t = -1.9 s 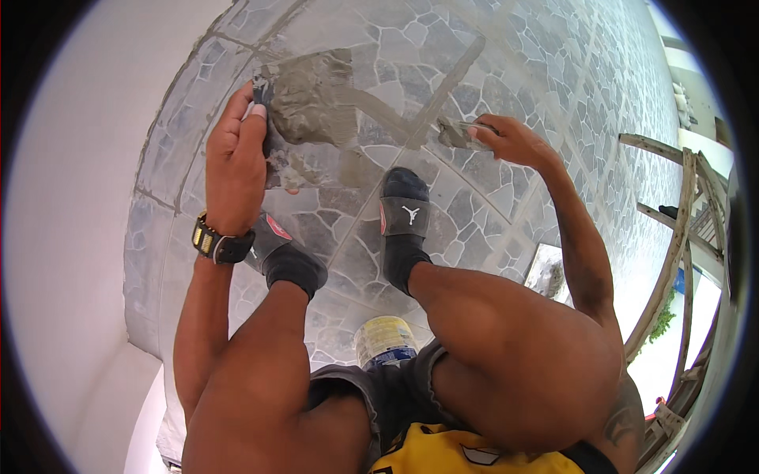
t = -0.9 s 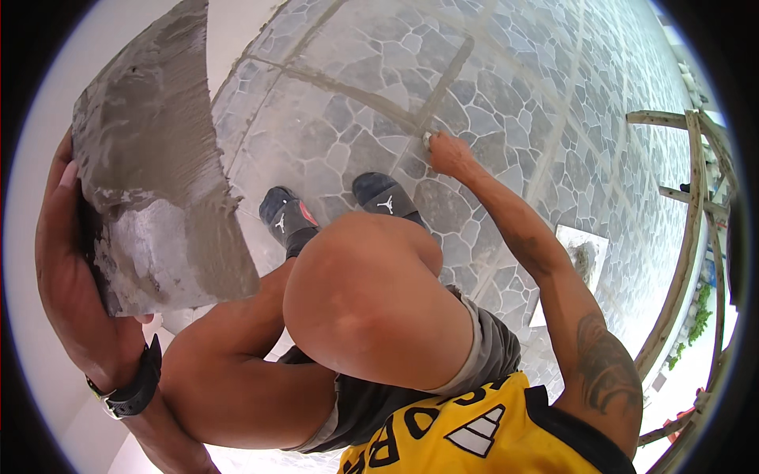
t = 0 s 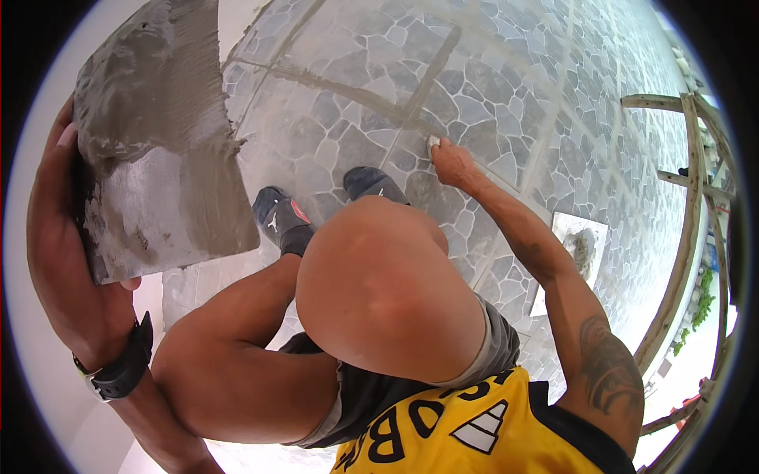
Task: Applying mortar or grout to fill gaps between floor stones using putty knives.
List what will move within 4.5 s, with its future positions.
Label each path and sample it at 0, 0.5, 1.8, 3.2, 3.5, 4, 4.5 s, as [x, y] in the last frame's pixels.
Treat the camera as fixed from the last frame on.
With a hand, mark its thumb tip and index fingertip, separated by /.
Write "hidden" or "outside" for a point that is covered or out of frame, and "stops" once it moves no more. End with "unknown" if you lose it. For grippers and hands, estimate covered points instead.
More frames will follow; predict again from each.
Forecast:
wide metal putty knife with mortar: [160, 148] [185, 102] [368, 64] [391, 61] [435, 30] [450, 54] hidden
rectangular rubber grout float: [433, 145] [483, 152] [524, 189] [528, 196] [540, 191] [529, 205] [706, 184]
left hand: [55, 172]/[78, 106] [117, 147]/[98, 66] [321, 53]/outside [407, 132]/outside [456, 104]/outside [395, 44]/outside unknown
right hand: [442, 161]/[441, 155] [478, 169]/[478, 163] [523, 207]/[524, 200] [526, 210]/[527, 205] [538, 209]/[539, 202] [536, 213]/[535, 208] [703, 232]/[701, 189]

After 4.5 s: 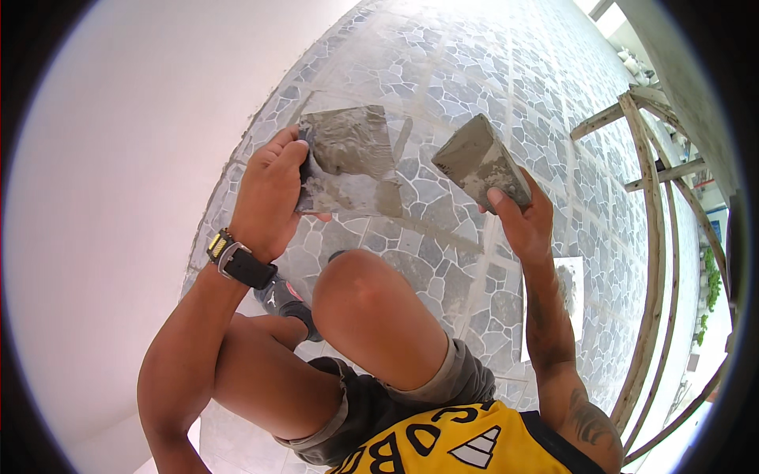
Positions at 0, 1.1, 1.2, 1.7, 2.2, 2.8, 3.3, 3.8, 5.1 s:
wide metal putty knife with mortar: [344, 160] [335, 186] [337, 190] [348, 198] [374, 210] [386, 211] [318, 185] [261, 159] [261, 168]
rectangular rubber grout float: [480, 164] [440, 202] [437, 205] [421, 243] [489, 173] [492, 219] [495, 223] [479, 247] [492, 252]
left hand: [303, 148]/[329, 136] [284, 165]/[320, 146] [286, 168]/[321, 148] [309, 183]/[337, 164] [333, 184]/[366, 172] [346, 185]/[370, 173] [291, 183]/[301, 164] [245, 178]/[252, 165] [242, 183]/[249, 167]
right hand: [490, 193]/[485, 169] [504, 220]/[458, 187] [500, 225]/[449, 195] [485, 255]/[439, 232] [534, 185]/[496, 162] [538, 211]/[497, 203] [502, 229]/[500, 224] [482, 261]/[482, 255] [492, 252]/[498, 252]

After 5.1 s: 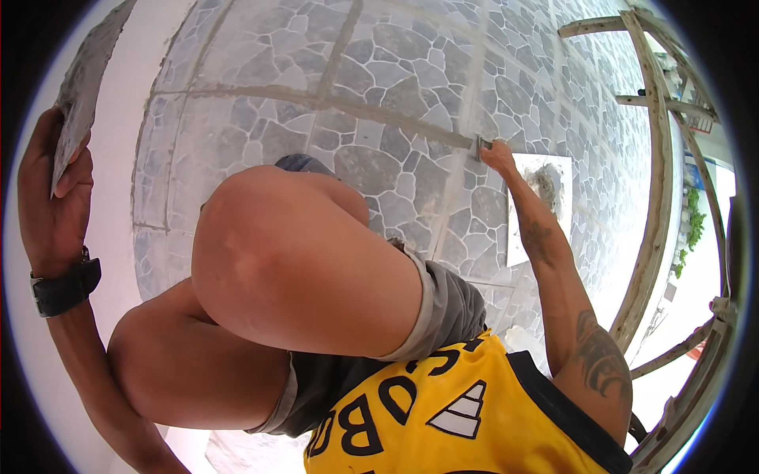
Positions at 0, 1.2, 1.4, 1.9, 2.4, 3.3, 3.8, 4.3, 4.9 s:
wide metal putty knife with mortar: [83, 95] [91, 104] [87, 121] [81, 148] hidden hidden hidden hidden hidden
rectangular rubber grout float: [482, 147] [436, 122] [390, 110] [281, 80] hidden hidden hidden hidden hidden
left hand: [55, 135]/[69, 104] [75, 149]/[63, 107] [76, 151]/[67, 112] [67, 172]/[60, 138] unknown
right hand: [483, 147]/[490, 147] [429, 122]/[443, 125] [382, 114]/[397, 115] [275, 86]/[289, 85] unknown

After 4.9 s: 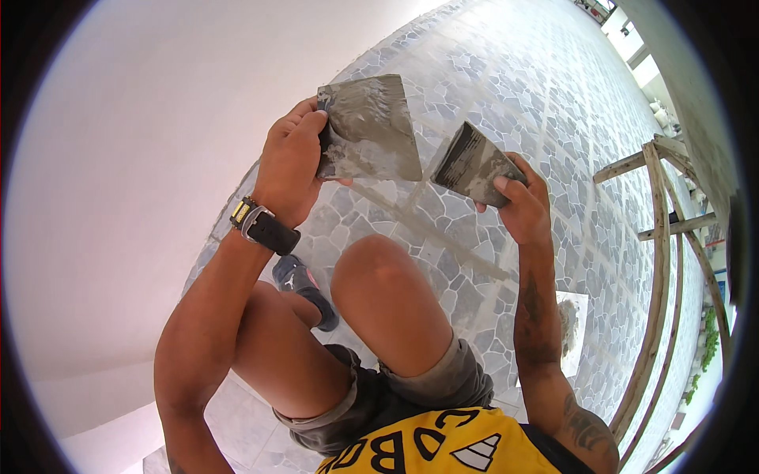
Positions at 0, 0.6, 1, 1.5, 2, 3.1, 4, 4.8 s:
wide metal putty knife with mortar: [365, 130] [304, 149] [314, 141] [315, 141] [290, 150] [286, 164] [292, 152] [285, 157]
rectangular rubber grout float: [477, 166] [502, 258] [479, 243] [419, 208] [384, 194] [421, 227] [429, 218] [424, 211]
left hand: [324, 117]/[350, 110] [283, 163]/[285, 143] [299, 152]/[299, 136] [292, 148]/[294, 130] [261, 148]/[271, 137] [260, 174]/[264, 148] [273, 154]/[284, 136] [266, 153]/[278, 137]
right hand: [499, 177]/[484, 158] [503, 260]/[505, 261] [477, 244]/[483, 246] [417, 211]/[422, 214] [391, 195]/[386, 190] [427, 237]/[426, 230] [428, 229]/[431, 225] [427, 219]/[428, 216]

